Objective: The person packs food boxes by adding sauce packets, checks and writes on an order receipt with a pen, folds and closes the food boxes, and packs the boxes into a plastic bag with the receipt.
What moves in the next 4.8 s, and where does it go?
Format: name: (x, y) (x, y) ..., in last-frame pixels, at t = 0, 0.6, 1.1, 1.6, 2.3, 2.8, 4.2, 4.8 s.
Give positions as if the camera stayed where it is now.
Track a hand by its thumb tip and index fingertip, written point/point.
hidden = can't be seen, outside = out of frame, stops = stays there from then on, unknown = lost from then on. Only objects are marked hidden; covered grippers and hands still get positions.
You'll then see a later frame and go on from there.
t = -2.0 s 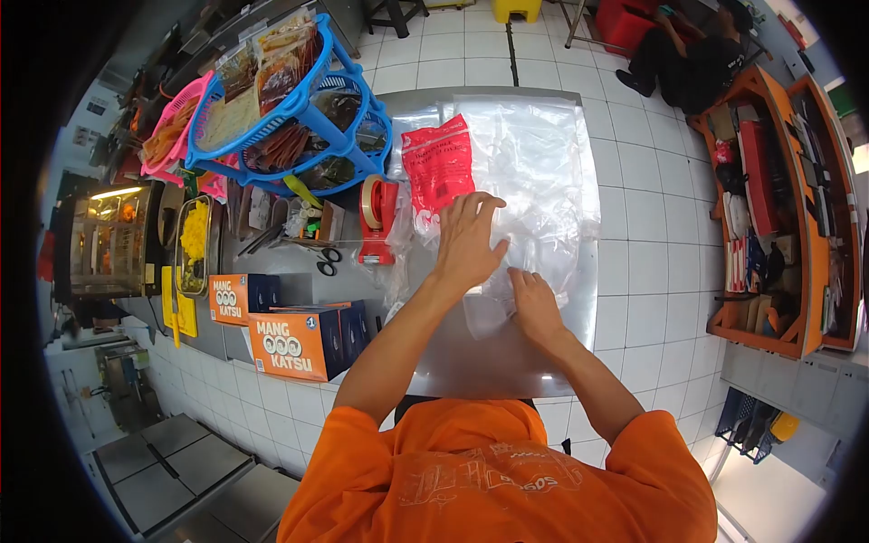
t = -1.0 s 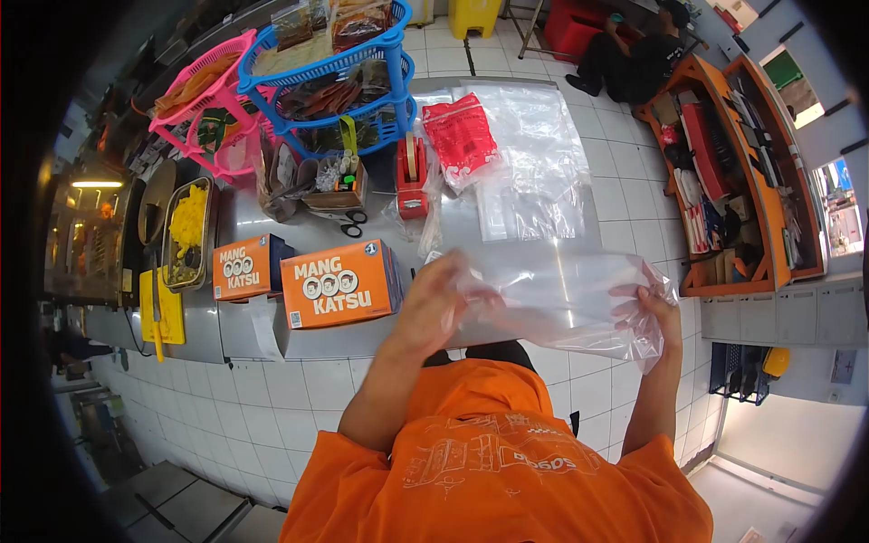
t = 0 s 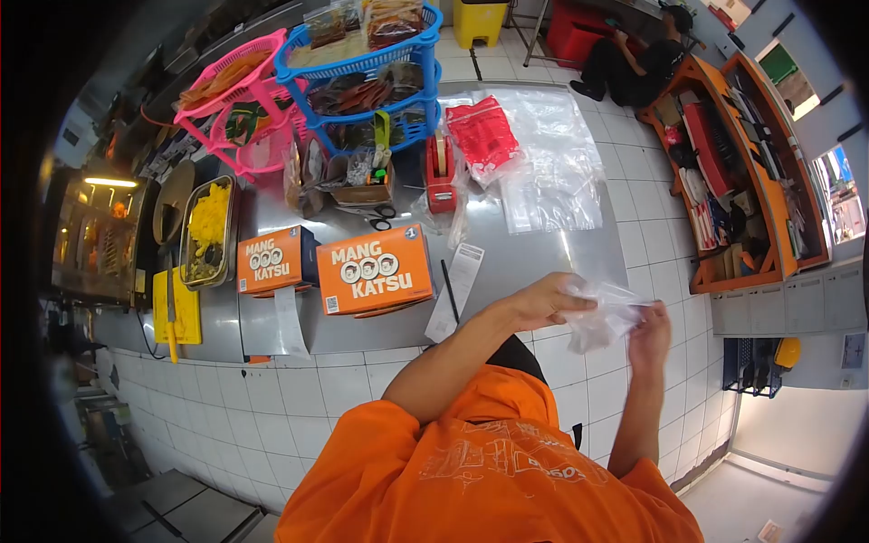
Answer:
clear plastic carrier bag: (604, 315) (621, 270) (713, 196) (600, 290) (581, 263) stops
left hand: (595, 292)/(588, 290) (585, 235)/(586, 200) (653, 201)/(653, 190) (588, 308)/(566, 287) (493, 169)/(490, 159) (504, 162)/(499, 151) (507, 179)/(503, 167) (495, 181)/(490, 177)
right hand: (644, 306)/(649, 312) (688, 266)/(691, 257) (694, 253)/(694, 236) (592, 182)/(594, 176) (521, 174)/(516, 165) (516, 171)/(512, 161) (528, 178)/(520, 170) (534, 167)/(532, 169)

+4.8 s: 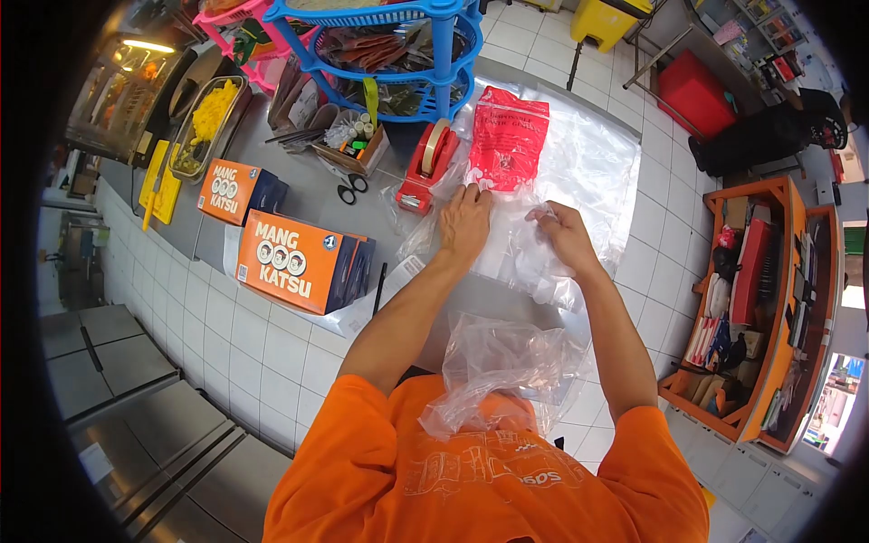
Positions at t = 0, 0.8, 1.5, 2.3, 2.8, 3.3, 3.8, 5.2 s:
clear disposable plastic glove: hidden hidden hidden hidden hidden (514, 210) (515, 229) (510, 274)
left hand: (486, 208)/(484, 200) (489, 208)/(496, 190) (489, 209)/(489, 204) (489, 202)/(490, 193) (491, 197)/(488, 184) (493, 198)/(487, 184) (490, 188)/(493, 170) (502, 186)/(495, 164)
right hand: (534, 219)/(531, 218) (546, 211)/(548, 213) (502, 209)/(504, 198) (506, 205)/(510, 202) (521, 195)/(523, 196) (526, 203)/(528, 201) (520, 249)/(522, 243) (523, 341)/(521, 334)

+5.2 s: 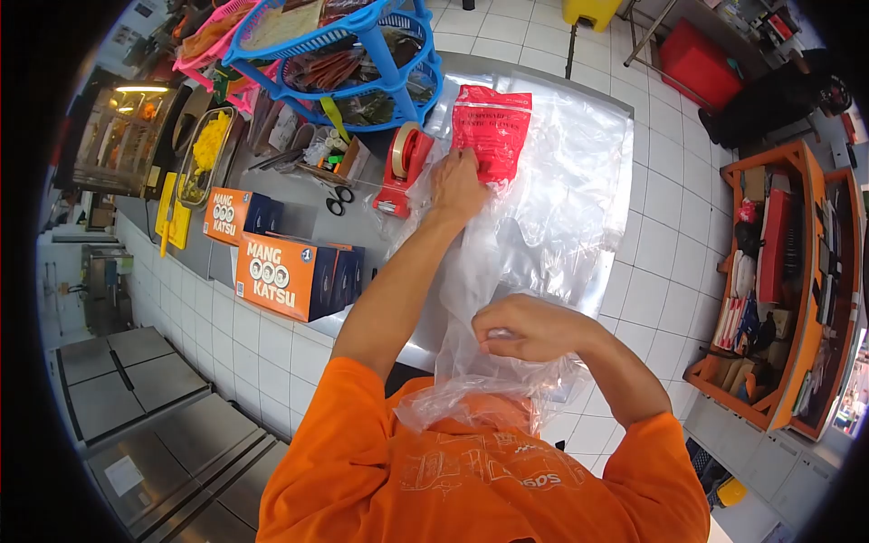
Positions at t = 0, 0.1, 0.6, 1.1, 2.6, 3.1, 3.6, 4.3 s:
clear plastic carrier bag: (489, 387) (489, 387) (505, 361) (492, 328) (406, 310) (422, 316) (422, 303) (492, 290)
clear disposable plastic glove: (475, 271) (476, 311) (618, 420) hidden hidden hidden hidden hidden
orange and navy Mang Katsu box: (278, 276) (278, 276) (278, 276) (278, 276) (460, 289) (481, 305) (421, 301) (421, 301)
orange and navy Mang Katsu box: (341, 276) (341, 276) (341, 276) (341, 276) (341, 276) (341, 276) (293, 267) (443, 310)
left hand: (480, 181)/(470, 159) (485, 185)/(474, 161) (440, 413)/(430, 381) (408, 337)/(420, 322) (370, 276)/(384, 297) (381, 317)/(407, 312) (379, 405)/(388, 393) (383, 263)/(403, 255)
right hand: (493, 340)/(491, 333) (526, 321)/(529, 313) (636, 422)/(618, 431) (478, 365)/(452, 337) (411, 359)/(458, 256) (469, 346)/(491, 295) (290, 305)/(293, 253) (437, 350)/(466, 297)

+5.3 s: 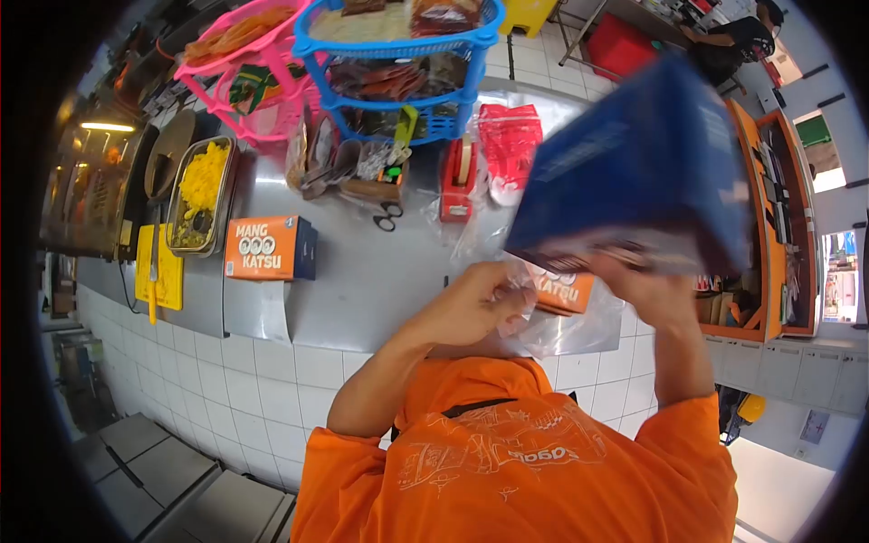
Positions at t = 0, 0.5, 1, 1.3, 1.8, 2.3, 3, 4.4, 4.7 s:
clear plastic carrier bag: (557, 315) (558, 249) (580, 266) (605, 279) (602, 288) (570, 289) (585, 272) (606, 303) (556, 314)
orange and navy Mang Katsu box: (631, 176) (568, 267) (584, 255) (612, 275) (602, 286) (560, 295) (583, 274) (587, 301) (583, 298)
left hand: (526, 289)/(532, 287) (572, 238)/(569, 223) (573, 225)/(562, 227) (599, 281)/(583, 283) (570, 259)/(557, 261) (476, 316)/(476, 304) (545, 310)/(566, 297) (536, 300)/(524, 283) (352, 240)/(346, 232)
right hand: (582, 281)/(595, 210) (573, 308)/(583, 259) (663, 324)/(661, 315) (682, 316)/(685, 293) (689, 287)/(690, 292) (650, 229)/(617, 239) (571, 195)/(558, 199) (698, 311)/(703, 289) (480, 225)/(463, 195)

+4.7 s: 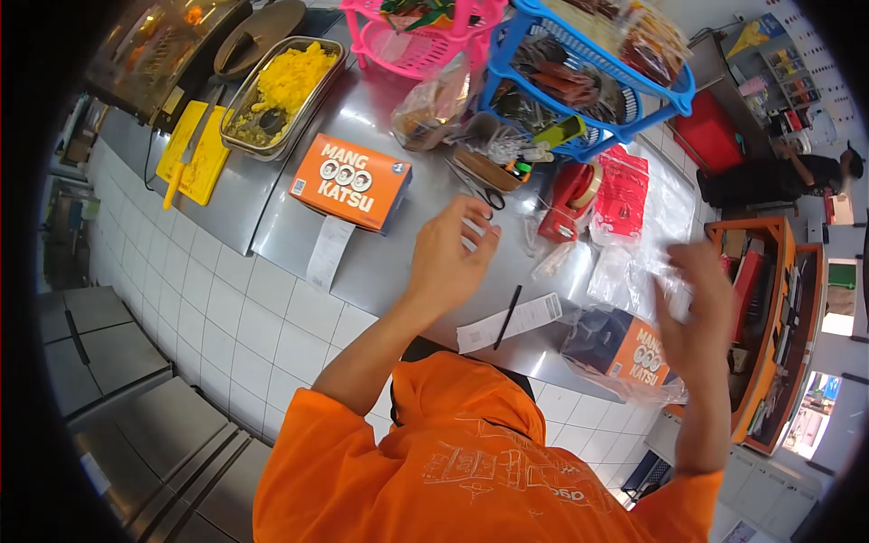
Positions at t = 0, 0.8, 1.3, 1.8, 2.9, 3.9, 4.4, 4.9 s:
clear plastic carrier bag: (625, 353) (625, 353) (625, 353) (662, 367) (638, 329) (651, 365) (634, 359) (623, 354)
wrapped dark chopsticks: hidden (599, 84) (833, 284) (765, 383) hidden hidden hidden hidden
left hand: (492, 226)/(488, 214) (591, 89)/(588, 60) (799, 309)/(801, 293) (646, 409)/(625, 366) (681, 379)/(688, 343) (678, 370)/(687, 367) (664, 388)/(675, 338) (655, 381)/(675, 347)
right hand: (657, 282)/(666, 254) (580, 91)/(576, 72) (778, 333)/(779, 257) (755, 374)/(740, 358) (668, 309)/(654, 304) (699, 409)/(708, 402) (680, 390)/(679, 375) (648, 408)/(654, 389)

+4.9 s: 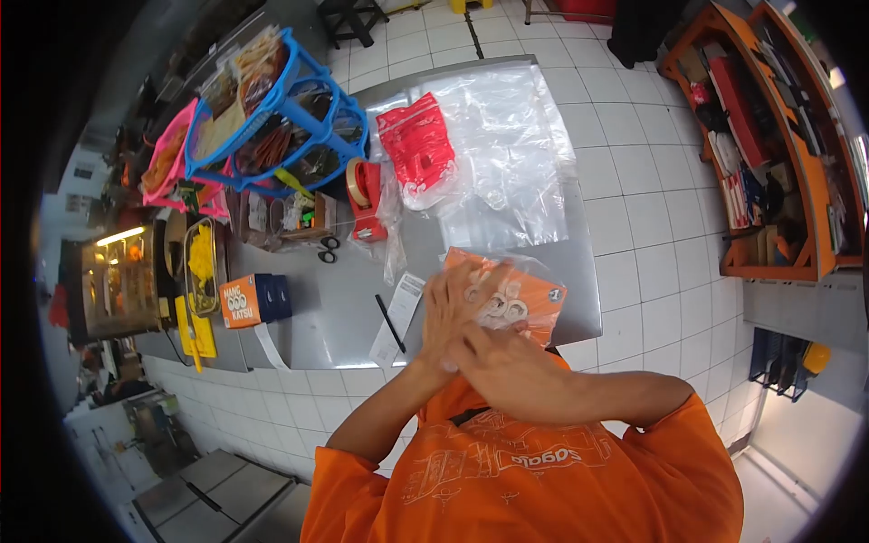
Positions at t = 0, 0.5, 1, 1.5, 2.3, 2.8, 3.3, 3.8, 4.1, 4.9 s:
clear plastic carrier bag: (505, 299) (508, 296) (523, 302) (512, 308) (588, 90) (512, 292) (461, 329) (455, 321) (437, 324) (440, 330)
orange and navy Mang Katsu box: (505, 299) (505, 299) (505, 299) (505, 303) (544, 61) (525, 281) (485, 325) (486, 315) hidden hidden
left hand: (513, 324)/(504, 271) (501, 322)/(503, 289) (509, 319)/(506, 306) (519, 321)/(502, 315) unknown
right hand: (483, 371)/(462, 348) (531, 366)/(507, 353) (495, 352)/(486, 337) (618, 224)/(599, 221) (596, 183)/(534, 186) (559, 263)/(517, 259) (370, 187)/(368, 181) (296, 218)/(296, 212) (276, 228)/(282, 215) (276, 232)/(275, 227)

